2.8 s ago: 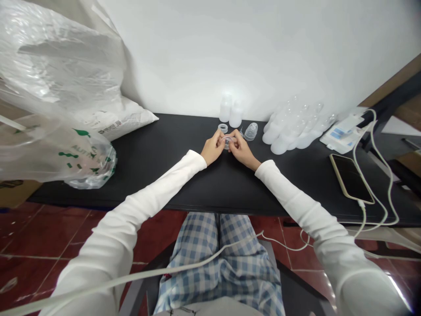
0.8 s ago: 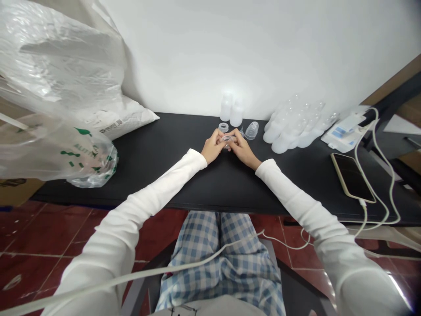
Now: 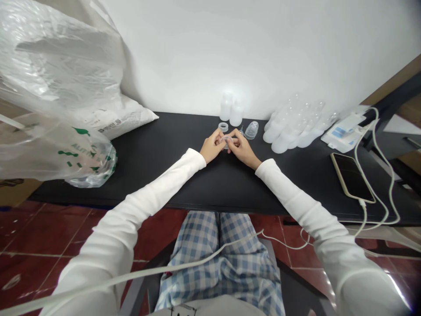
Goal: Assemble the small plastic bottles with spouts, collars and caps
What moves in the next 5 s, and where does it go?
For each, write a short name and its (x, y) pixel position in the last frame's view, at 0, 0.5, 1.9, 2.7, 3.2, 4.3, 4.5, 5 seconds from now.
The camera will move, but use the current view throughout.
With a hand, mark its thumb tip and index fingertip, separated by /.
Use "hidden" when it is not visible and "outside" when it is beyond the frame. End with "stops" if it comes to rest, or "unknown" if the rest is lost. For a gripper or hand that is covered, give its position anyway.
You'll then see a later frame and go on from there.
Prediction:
translucent screw collar: (226, 140) (226, 141) (227, 140) (227, 141) (227, 141) (227, 138) (232, 138) (243, 134)
clear silicone spout: (226, 142) (226, 143) (227, 140) (227, 143) (227, 143) (231, 138) (235, 137) (248, 134)
left hand: (229, 140)/(222, 142) (230, 138)/(222, 140) (227, 141)/(223, 139) (228, 141)/(222, 142) (230, 139)/(223, 141) (232, 142)/(229, 135) (232, 140)/(232, 135) (224, 125)/(222, 122)
right hand: (224, 139)/(227, 140) (225, 140)/(226, 139) (226, 138)/(226, 137) (225, 139)/(227, 140) (225, 138)/(227, 139) (232, 134)/(234, 138) (236, 133)/(237, 137) (246, 131)/(250, 133)

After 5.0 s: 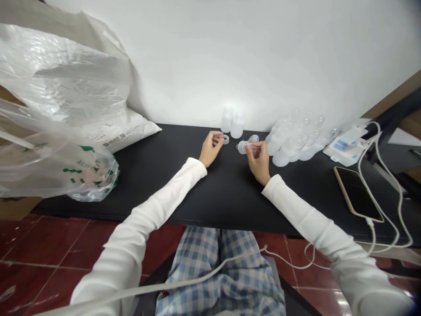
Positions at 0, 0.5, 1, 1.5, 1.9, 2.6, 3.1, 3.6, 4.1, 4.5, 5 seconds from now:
frosted plastic bottle: (227, 119) (227, 119) (212, 127) (217, 149) (215, 151) (219, 154) (215, 151) (216, 150) (217, 152) stops
translucent screw collar: (243, 147) (242, 150) (245, 143) (235, 148) (233, 151) (238, 155) (233, 151) (235, 149) (235, 153) stops
clear silicone spout: (248, 147) (246, 149) (250, 144) (241, 149) (239, 151) (239, 152) (240, 152) (241, 150) (241, 152) (241, 154) (241, 156)
left hand: (225, 138)/(222, 135) (229, 129)/(223, 122) (214, 136)/(207, 124) (216, 155)/(212, 142) (211, 136)/(212, 148) (220, 153)/(215, 145) (213, 137)/(210, 146) (219, 154)/(212, 144) (215, 140)/(210, 149) (221, 153)/(215, 148) (220, 145)/(216, 148)
right hand: (246, 145)/(250, 147) (248, 145)/(247, 148) (250, 143)/(250, 141) (237, 152)/(238, 147) (238, 153)/(235, 150) (243, 149)/(242, 159) (232, 160)/(236, 151) (234, 157)/(236, 146) (234, 158)/(232, 155) (237, 154)/(236, 156) (231, 163)/(234, 150)

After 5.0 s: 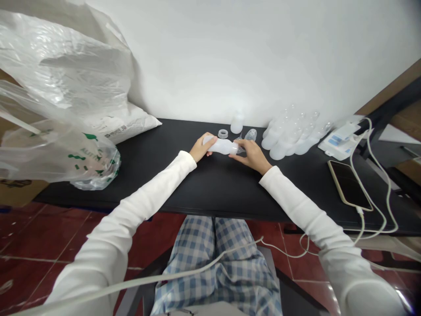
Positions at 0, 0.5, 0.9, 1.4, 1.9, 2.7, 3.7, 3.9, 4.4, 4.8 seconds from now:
frosted plastic bottle: (218, 145) (220, 148) (210, 136) (204, 132) (210, 136) (213, 144) (223, 150) (225, 151) (245, 149) (264, 142)
translucent screw collar: (234, 148) (236, 149) (227, 136) (220, 128) (226, 135) (226, 145) (237, 152) (240, 153) (251, 139) (267, 133)
clear silicone spout: (239, 149) (236, 141) (234, 135) (226, 127) (232, 135) (232, 147) hidden hidden (253, 134) hidden
clear dome cap: (252, 134) (252, 134) (250, 136) (240, 136) (250, 137) (233, 147) (241, 153) (245, 153) (253, 133) (271, 128)
clear dome cap: (250, 137) (250, 137) (248, 139) (237, 140) stops
left hand: (219, 138)/(215, 141) (223, 154)/(219, 140) (212, 135)/(206, 132) (203, 127)/(198, 131) (210, 130)/(204, 134) (209, 130)/(209, 144) (223, 143)/(218, 146) (226, 154)/(223, 144) (231, 164)/(238, 147) (225, 151)/(228, 139)
right hand: (229, 156)/(232, 144) (236, 144)/(238, 153) (248, 137)/(249, 127) (235, 138)/(239, 127) (244, 136)/(251, 131) (227, 155)/(227, 150) (235, 147)/(240, 149) (238, 137)/(245, 148) (241, 137)/(248, 129) (257, 134)/(263, 125)

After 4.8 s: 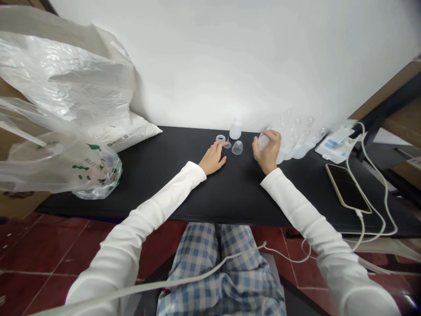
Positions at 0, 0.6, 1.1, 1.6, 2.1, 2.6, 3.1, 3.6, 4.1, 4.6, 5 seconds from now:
frosted plastic bottle: (262, 147) (264, 148) (269, 151) (273, 151) stops
translucent screw collar: (264, 139) (271, 137) (275, 138) (280, 139) stops
clear dome cap: (268, 133) (274, 132) (279, 132) (283, 133) stops
clear dome cap: (237, 147) (237, 147) (237, 147) (239, 146) (250, 141) stops
translucent screw collar: (220, 139) (220, 139) (220, 139) (220, 142) (217, 145) (217, 145) (228, 150) stops
left hand: (225, 157)/(227, 144) (223, 149)/(225, 136) (223, 149)/(224, 140) (220, 148)/(222, 143) (214, 139)/(215, 143) (213, 138)/(215, 143) (227, 142)/(228, 143) (228, 151)/(226, 146) (230, 151)/(227, 145) (227, 151)/(224, 146) (229, 145)/(226, 146)
right hand: (255, 139)/(261, 131) (266, 133)/(270, 128) (274, 133)/(277, 130) (237, 150)/(233, 147) (231, 145)/(228, 140) (230, 143)/(230, 141) (227, 147)/(230, 143) (226, 151)/(229, 147) (228, 147)/(230, 146) (225, 148)/(228, 147) (228, 144)/(230, 147)

